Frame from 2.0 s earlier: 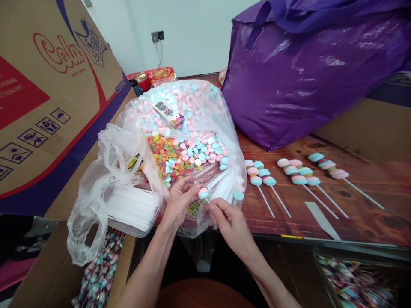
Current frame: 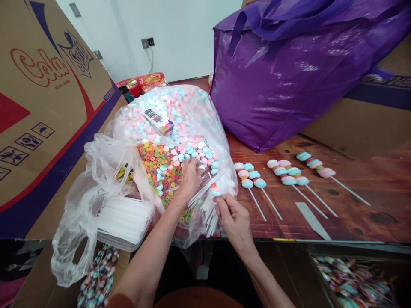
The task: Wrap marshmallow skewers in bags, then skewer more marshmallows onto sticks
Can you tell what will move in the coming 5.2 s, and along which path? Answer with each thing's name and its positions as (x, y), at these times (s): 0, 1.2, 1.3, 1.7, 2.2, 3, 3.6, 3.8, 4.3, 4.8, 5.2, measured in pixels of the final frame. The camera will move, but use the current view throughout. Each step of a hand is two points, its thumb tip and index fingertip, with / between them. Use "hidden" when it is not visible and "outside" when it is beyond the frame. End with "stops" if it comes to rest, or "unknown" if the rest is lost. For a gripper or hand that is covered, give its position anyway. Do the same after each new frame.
marshmallow skewer: (216, 193) (198, 203) (198, 203) (195, 201) (207, 195) (204, 194) (199, 198) (198, 199) (201, 201) (204, 196) (204, 197)
white and blue marshmallow: hidden (187, 183) (188, 184) (192, 191) (202, 186) (200, 185) (193, 188) (192, 188) (198, 194) (200, 187) (200, 187)
red candy ring: (214, 186) (194, 196) (194, 197) (192, 196) (204, 190) (202, 189) (196, 193) (195, 193) hidden hidden hidden
left hand: (199, 170)/(202, 168) (186, 187)/(189, 177) (186, 189)/(190, 178) (188, 194)/(198, 186) (180, 178)/(189, 175) (188, 178)/(194, 177) (188, 175)/(189, 178) (188, 178)/(189, 178) (196, 187)/(191, 184) (183, 168)/(188, 166) (184, 169)/(187, 166)
right hand: (217, 198)/(216, 209) (200, 208)/(206, 223) (198, 207)/(204, 222) (195, 204)/(200, 218) (208, 200)/(211, 211) (207, 202)/(205, 208) (203, 205)/(200, 211) (201, 206)/(199, 211) (204, 207)/(203, 216) (208, 203)/(207, 214) (207, 204)/(205, 213)

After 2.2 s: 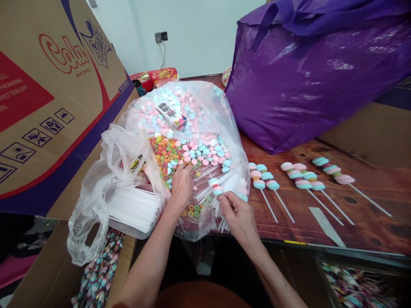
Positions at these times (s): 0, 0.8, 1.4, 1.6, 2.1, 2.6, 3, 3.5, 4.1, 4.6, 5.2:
marshmallow skewer: (218, 192) (216, 191) (210, 194) (209, 194) (212, 197) (216, 193) stops
white and blue marshmallow: (213, 182) (211, 181) (205, 184) (203, 184) (210, 190) (212, 183) stops
red candy ring: (216, 187) (214, 185) (207, 189) (206, 189) hidden hidden hidden hidden hidden hidden hidden
left hand: (190, 173)/(199, 171) (198, 174)/(204, 173) (201, 171)/(200, 174) (201, 173)/(200, 174) (209, 183)/(203, 180) (194, 164)/(198, 163) (194, 165)/(197, 162) (194, 166)/(198, 163) (191, 156)/(193, 150) (195, 165)/(198, 161) (191, 173)/(194, 169)
right hand: (220, 196)/(221, 207) (218, 198)/(215, 204) (214, 201)/(210, 207) (213, 202)/(209, 207) (215, 203)/(214, 212) stops

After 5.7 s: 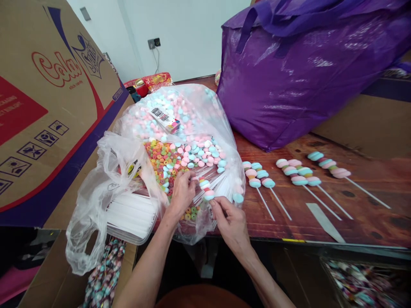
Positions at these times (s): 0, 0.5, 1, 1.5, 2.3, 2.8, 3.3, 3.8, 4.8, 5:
marshmallow skewer: (209, 195) (208, 196) (204, 198) (204, 198) (206, 198) (206, 200) (203, 202) (202, 202) (200, 198) (200, 197)
white and blue marshmallow: (205, 185) (203, 185) (199, 188) (199, 188) (201, 189) (201, 192) (197, 192) stops
pale pink marshmallow: (188, 178) (191, 178) (192, 177) (192, 177) (196, 181) (194, 181) (190, 179) (191, 180) (196, 184) (197, 185)
right hand: (212, 202)/(211, 212) (212, 203)/(210, 211) (209, 205)/(207, 213) (208, 205)/(209, 215) (208, 203)/(213, 216) (210, 205)/(215, 220) (207, 207)/(207, 219) (206, 207)/(206, 218) (204, 203)/(206, 216) (203, 202)/(205, 213)

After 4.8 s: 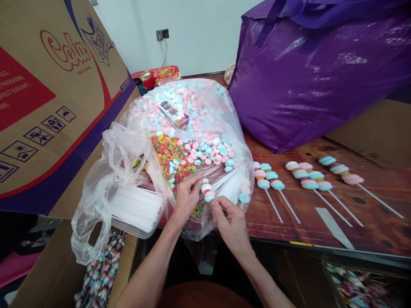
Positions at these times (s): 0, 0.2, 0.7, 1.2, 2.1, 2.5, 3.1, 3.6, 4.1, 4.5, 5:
marshmallow skewer: (209, 196) (209, 194) (209, 193) (216, 195) (296, 190) stops
white skewer stick: hidden hidden hidden hidden hidden hidden (248, 203) (210, 219) (237, 225) (229, 206) (217, 202)
white and blue marshmallow: (206, 188) (207, 188) (206, 184) (211, 185) (292, 179) stops
pale pink marshmallow: (204, 181) (206, 182) (203, 177) (206, 177) (287, 171) stops
pink marshmallow: hidden hidden hidden hidden hidden hidden hidden (212, 178) (212, 178) (211, 180) (204, 180)
left hand: (201, 181)/(206, 176) (202, 182)/(209, 178) (203, 179)/(201, 166) (202, 177)/(199, 168) (193, 178)/(198, 173) (194, 162)/(196, 154) (194, 164)/(198, 159) (199, 183)/(205, 177) (212, 178)/(215, 180) (211, 184)/(213, 185) (208, 181)/(204, 176)
right hand: (212, 201)/(214, 214) (211, 199)/(212, 211) (212, 201)/(208, 208) (227, 205)/(219, 209) (225, 189)/(214, 186) (226, 186)/(218, 191) (237, 201)/(233, 200) (216, 220)/(205, 222) (229, 212)/(231, 216) (231, 210)/(228, 214) (223, 211)/(214, 210)

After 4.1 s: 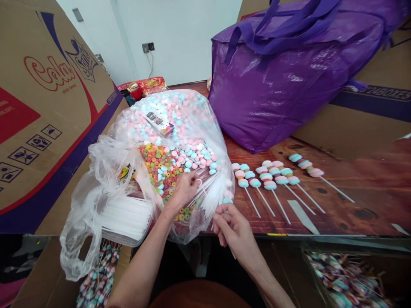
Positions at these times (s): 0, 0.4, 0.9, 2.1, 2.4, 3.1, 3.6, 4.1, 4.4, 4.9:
white skewer stick: (218, 223) (212, 206) (201, 204) (206, 201) (204, 203) (202, 203) (198, 204) stops
pink marshmallow: (197, 181) (197, 184) (189, 184) (203, 198) (201, 200) (200, 200) (196, 201) (195, 203) (193, 204) (196, 203)
yellow-green candy ring: hidden hidden hidden hidden hidden hidden (180, 183) (183, 186) (181, 189) (193, 198)
left hand: (198, 182)/(200, 184) (197, 187)/(199, 188) (192, 185)/(189, 180) (185, 195)/(191, 186) (168, 197)/(177, 191) (184, 194)/(190, 192) (184, 186)/(181, 184) (185, 189)/(183, 186) (182, 189)/(181, 188) (193, 196)/(185, 191)
right hand: (211, 212)/(215, 216) (213, 210)/(212, 215) (206, 212)/(200, 211) (207, 204)/(204, 210) (205, 206)/(202, 212) (204, 207)/(201, 212) (201, 209)/(197, 214) (199, 210)/(195, 215) (198, 213)/(193, 215) (200, 209)/(197, 215)

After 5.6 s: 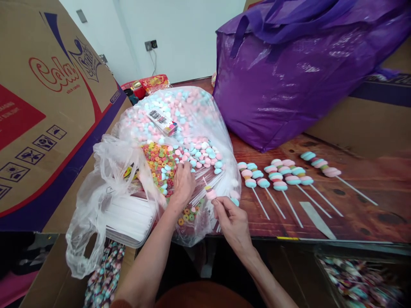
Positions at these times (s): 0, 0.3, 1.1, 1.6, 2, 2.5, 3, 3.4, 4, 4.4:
white skewer stick: (213, 198) (213, 198) (213, 198) (213, 198) (213, 198) (204, 203) (203, 202) (202, 204) (203, 201) (211, 198)
pink marshmallow: (211, 194) (211, 194) (211, 194) (211, 195) (211, 194) (202, 200) (200, 200) (200, 202) (201, 199) (209, 195)
blue marshmallow: hidden hidden hidden hidden hidden (188, 181) (189, 181) (191, 186) (199, 192) (205, 186)
yellow-green candy ring: (208, 188) (209, 188) (208, 188) (208, 188) (208, 188) (196, 193) (196, 193) (196, 196) (202, 193) (207, 191)
left hand: (190, 174)/(194, 170) (193, 168)/(199, 160) (188, 168)/(191, 165) (193, 169)/(198, 169) (192, 173)/(196, 166) (191, 182)/(190, 175) (190, 184)/(189, 174) (190, 189)/(194, 181) (197, 193)/(203, 188) (185, 165)/(188, 157)
right hand: (215, 201)/(213, 210) (215, 201)/(213, 210) (215, 202)/(212, 209) (214, 201)/(212, 209) (215, 202)/(212, 210) (206, 208)/(202, 211) (204, 208)/(199, 210) (203, 207)/(202, 217) (201, 201)/(204, 214) (211, 201)/(210, 208)

